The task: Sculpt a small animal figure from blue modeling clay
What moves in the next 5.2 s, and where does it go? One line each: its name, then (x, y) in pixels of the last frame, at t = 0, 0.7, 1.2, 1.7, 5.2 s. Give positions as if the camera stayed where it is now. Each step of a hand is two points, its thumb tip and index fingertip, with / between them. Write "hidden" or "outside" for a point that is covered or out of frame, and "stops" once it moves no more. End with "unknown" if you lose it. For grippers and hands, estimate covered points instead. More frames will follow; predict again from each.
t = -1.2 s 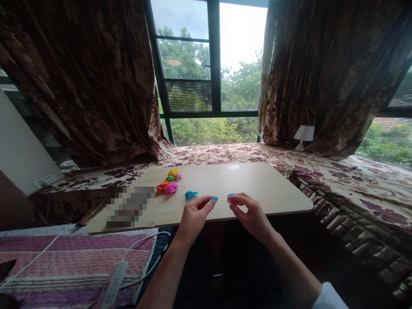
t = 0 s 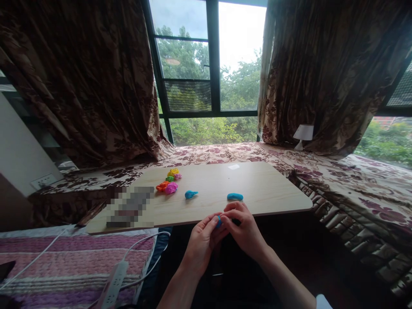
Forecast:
left hand: (219, 219)/(222, 214) (202, 208)/(218, 198) (202, 223)/(217, 203) (192, 217)/(205, 201) (203, 215)/(218, 202)
right hand: (224, 219)/(220, 221) (203, 222)/(206, 198) unknown

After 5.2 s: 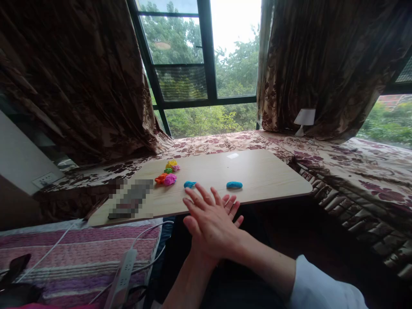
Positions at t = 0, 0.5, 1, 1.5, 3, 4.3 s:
left hand: (199, 205)/(215, 192) (210, 203)/(215, 199) (216, 221)/(215, 206) (215, 223)/(213, 208) (214, 227)/(217, 216) (213, 223)/(213, 206)
right hand: (193, 219)/(192, 206) (220, 221)/(212, 206) (223, 220)/(217, 207) (223, 218)/(217, 211) (226, 221)/(219, 215) (227, 220)/(222, 217)

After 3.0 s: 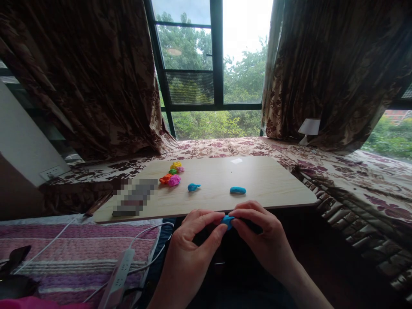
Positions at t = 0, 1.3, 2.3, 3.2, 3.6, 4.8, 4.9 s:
left hand: (223, 228)/(226, 218) (222, 224)/(223, 208) (226, 228)/(225, 210) (225, 225)/(225, 214) (228, 228)/(228, 215) (227, 224)/(225, 211) (227, 224)/(225, 211)
right hand: (236, 223)/(229, 217) (237, 223)/(232, 219) (237, 222)/(233, 220) (243, 220)/(238, 207) (240, 218)/(236, 216) (246, 226)/(237, 209) (245, 226)/(235, 210)

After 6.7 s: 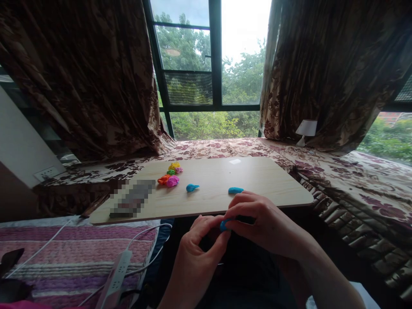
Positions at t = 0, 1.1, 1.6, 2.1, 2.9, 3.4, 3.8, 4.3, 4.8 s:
small blue clay lump: (224, 226) (229, 223) (216, 215) (219, 217) (219, 216) (219, 217) (220, 217) (222, 217) (225, 221)
left hand: (228, 233)/(229, 216) (225, 228)/(226, 214) (216, 220)/(216, 208) (221, 224)/(218, 211) (215, 222)/(216, 211) (219, 223)/(219, 213) (222, 224)/(222, 214) (220, 225)/(220, 214) (218, 223)/(222, 213)
right hand: (229, 225)/(226, 228) (229, 216)/(223, 216) (246, 206)/(240, 203) (233, 215)/(233, 214) (231, 227)/(229, 217) (235, 214)/(226, 219) (231, 216)/(229, 222) (235, 211)/(233, 219) (236, 229)/(225, 212)

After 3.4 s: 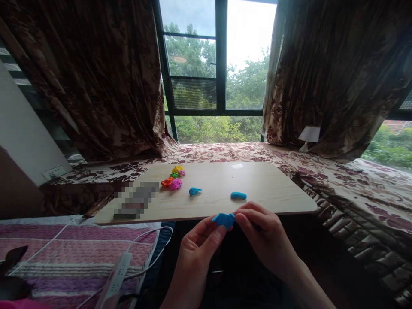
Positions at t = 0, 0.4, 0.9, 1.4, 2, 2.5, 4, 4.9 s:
small blue clay lump: (224, 221) (225, 221) (227, 221) (229, 225) (227, 226) (228, 226) (232, 240) (235, 234)
left hand: (224, 227)/(224, 217) (227, 228)/(226, 218) (224, 229)/(225, 218) (222, 227)/(226, 217) (223, 230)/(230, 223) (224, 229)/(231, 222) (226, 231)/(239, 230) (230, 233)/(234, 222)
right hand: (240, 218)/(230, 223) (235, 220)/(233, 226) (240, 216)/(238, 224) (241, 234)/(230, 216) (239, 230)/(229, 228) (240, 227)/(236, 228) (239, 238)/(228, 229) (237, 214)/(231, 221)

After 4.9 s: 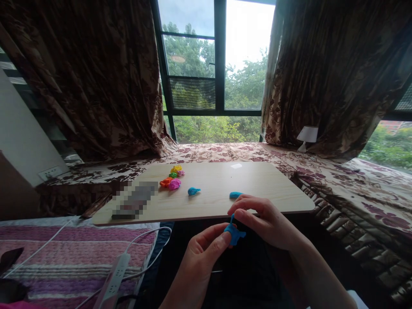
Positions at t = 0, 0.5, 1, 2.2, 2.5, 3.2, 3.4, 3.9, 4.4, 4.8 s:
small blue clay lump: (234, 233) (234, 231) (231, 228) (226, 226) (227, 228) (227, 229) (226, 228) (223, 225) (224, 222) (229, 224)
left hand: (229, 233)/(233, 221) (231, 232)/(234, 223) (228, 229)/(231, 219) (219, 223)/(230, 223) (220, 225)/(230, 226) (222, 225)/(233, 223) (221, 227)/(229, 219) (224, 230)/(223, 217) (229, 229)/(229, 219) (225, 228)/(222, 215)
right hand: (236, 213)/(230, 221) (233, 215)/(231, 223) (238, 207)/(228, 209) (238, 225)/(231, 216) (237, 223)/(233, 223) (239, 218)/(236, 223) (243, 216)/(235, 216) (237, 221)/(232, 217) (232, 237)/(227, 223) (234, 233)/(232, 223)

